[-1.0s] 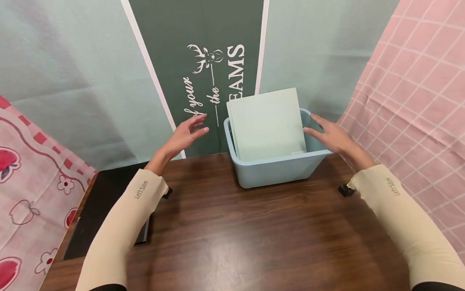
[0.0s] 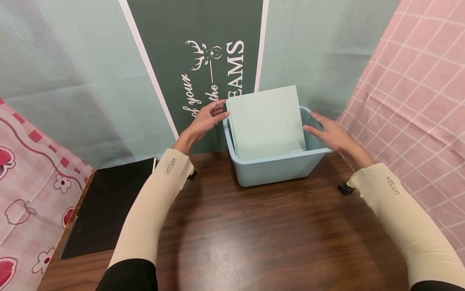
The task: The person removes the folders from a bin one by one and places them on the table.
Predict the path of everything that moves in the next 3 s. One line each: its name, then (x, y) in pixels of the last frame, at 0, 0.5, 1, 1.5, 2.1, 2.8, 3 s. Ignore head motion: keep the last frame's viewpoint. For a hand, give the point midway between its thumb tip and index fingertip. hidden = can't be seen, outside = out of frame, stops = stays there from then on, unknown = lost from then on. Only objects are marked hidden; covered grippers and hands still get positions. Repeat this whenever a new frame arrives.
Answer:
light green paper folder: (266, 130) (266, 130) (268, 130) (271, 127) (273, 123) (269, 117) hidden
left hand: (231, 106) (236, 103) (245, 108) (258, 113) (260, 117) (255, 111) unknown

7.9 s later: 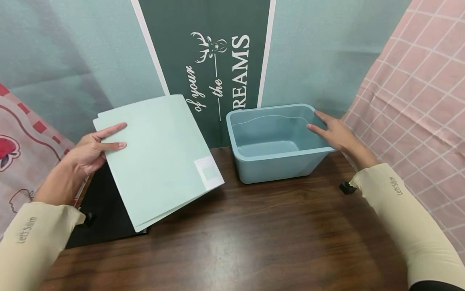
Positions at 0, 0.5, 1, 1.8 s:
light green paper folder: (158, 159) (176, 172) (189, 178) hidden
left hand: (125, 133) (152, 143) (168, 150) unknown

